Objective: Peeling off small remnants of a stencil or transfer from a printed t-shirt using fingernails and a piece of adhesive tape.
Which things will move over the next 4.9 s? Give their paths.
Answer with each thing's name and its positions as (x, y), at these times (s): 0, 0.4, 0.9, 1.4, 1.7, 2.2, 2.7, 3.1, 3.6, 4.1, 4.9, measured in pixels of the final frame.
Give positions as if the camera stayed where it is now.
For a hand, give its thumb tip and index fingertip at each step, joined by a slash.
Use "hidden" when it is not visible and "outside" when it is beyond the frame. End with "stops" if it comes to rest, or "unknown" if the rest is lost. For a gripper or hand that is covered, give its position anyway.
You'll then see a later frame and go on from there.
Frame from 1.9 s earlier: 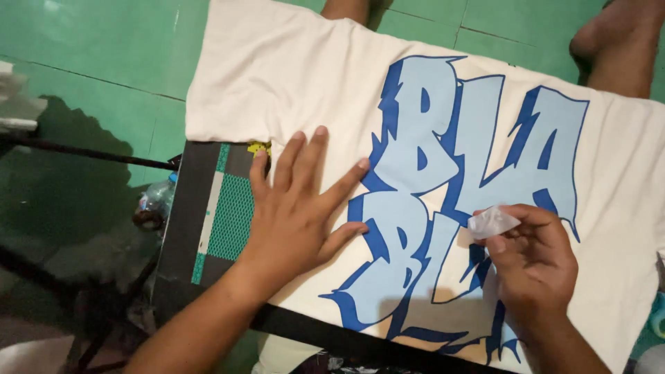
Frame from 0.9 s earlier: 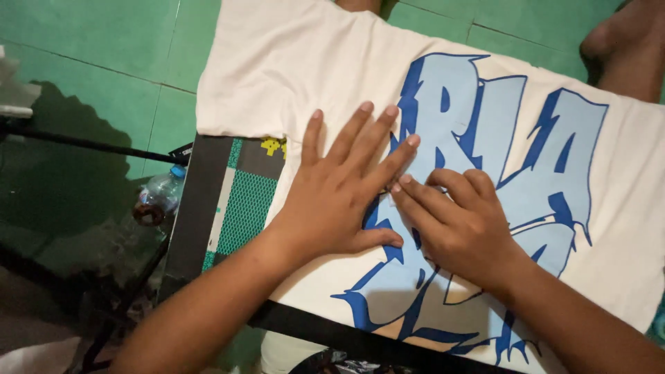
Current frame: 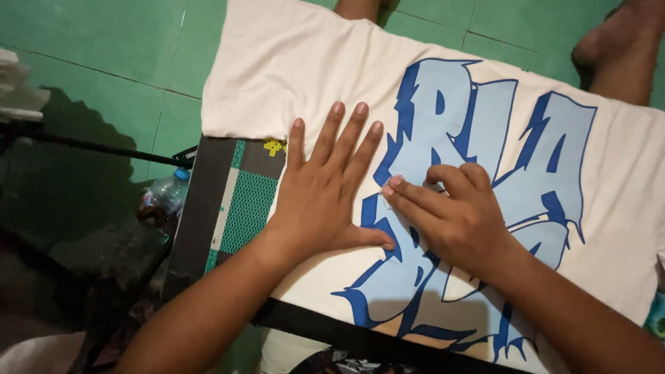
piece of clear adhesive tape: (388, 187) (408, 163) (388, 179) (391, 201) (386, 208) (371, 208) (446, 162) (449, 149) (422, 148) (484, 197) (527, 324)
left hand: (399, 245)/(374, 124) (396, 247)/(374, 125) (397, 247)/(372, 124) (393, 258)/(399, 147) (379, 265)/(397, 148) (359, 262)/(380, 146) (359, 267)/(383, 146) (404, 218)/(379, 120) (396, 221)/(366, 118) (381, 232)/(364, 160) (363, 304)/(365, 301)
right hand: (397, 205)/(388, 186) (439, 173)/(419, 153) (389, 200)/(384, 179) (409, 219)/(395, 199) (393, 225)/(383, 209) (373, 233)/(367, 213) (458, 173)/(448, 154) (460, 167)/(453, 140) (449, 144)/(431, 140) (466, 246)/(495, 196) (528, 351)/(537, 334)

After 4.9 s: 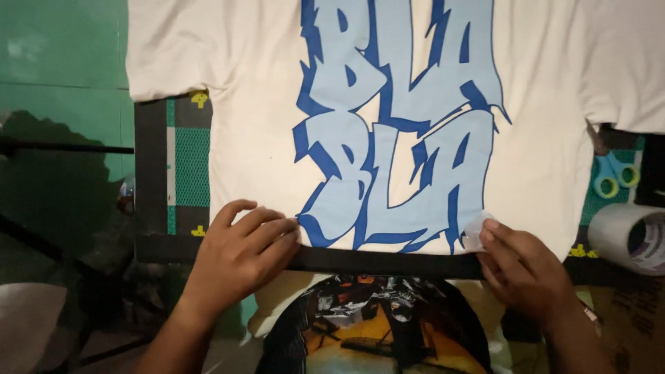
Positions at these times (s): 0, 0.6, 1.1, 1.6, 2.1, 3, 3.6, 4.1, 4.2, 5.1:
white t-shirt with blue print: (400, 123) (406, 128) (401, 117) (407, 110) stops
piece of clear adhesive tape: (480, 226) (495, 113) (499, 95) (511, 75) (523, 69) (528, 70) (445, 138) (364, 168) (363, 167) (368, 152)
left hand: (295, 238)/(294, 234) (290, 147)/(287, 137) (297, 140)/(287, 129) (296, 121)/(276, 110) (298, 133)/(260, 112) (222, 118)/(199, 117) (359, 172)/(356, 113) (345, 172)/(340, 105) (343, 170)/(335, 102) (348, 166)/(336, 109)
right hand: (487, 252)/(486, 233) (509, 159)/(510, 108) (508, 146)/(514, 92) (509, 124)/(523, 71) (510, 121)/(535, 66) (515, 119)/(541, 63) (456, 163)/(444, 150) (367, 204)/(357, 173) (364, 204)/(355, 174) (373, 195)/(366, 155)

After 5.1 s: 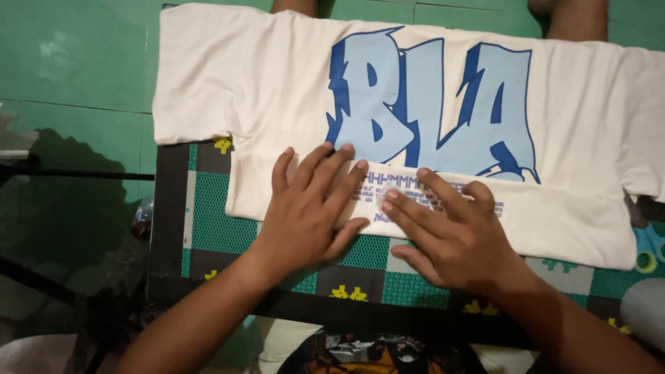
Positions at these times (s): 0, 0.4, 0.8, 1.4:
piece of clear adhesive tape: (389, 199) (396, 203) (478, 173) (461, 210)
left hand: (367, 216)/(360, 159) (367, 215)/(358, 157) (366, 215)/(360, 156) (472, 239)/(449, 204)
right hand: (391, 244)/(387, 203) (403, 243)/(396, 206) (489, 207)/(492, 168) (469, 223)/(473, 206)

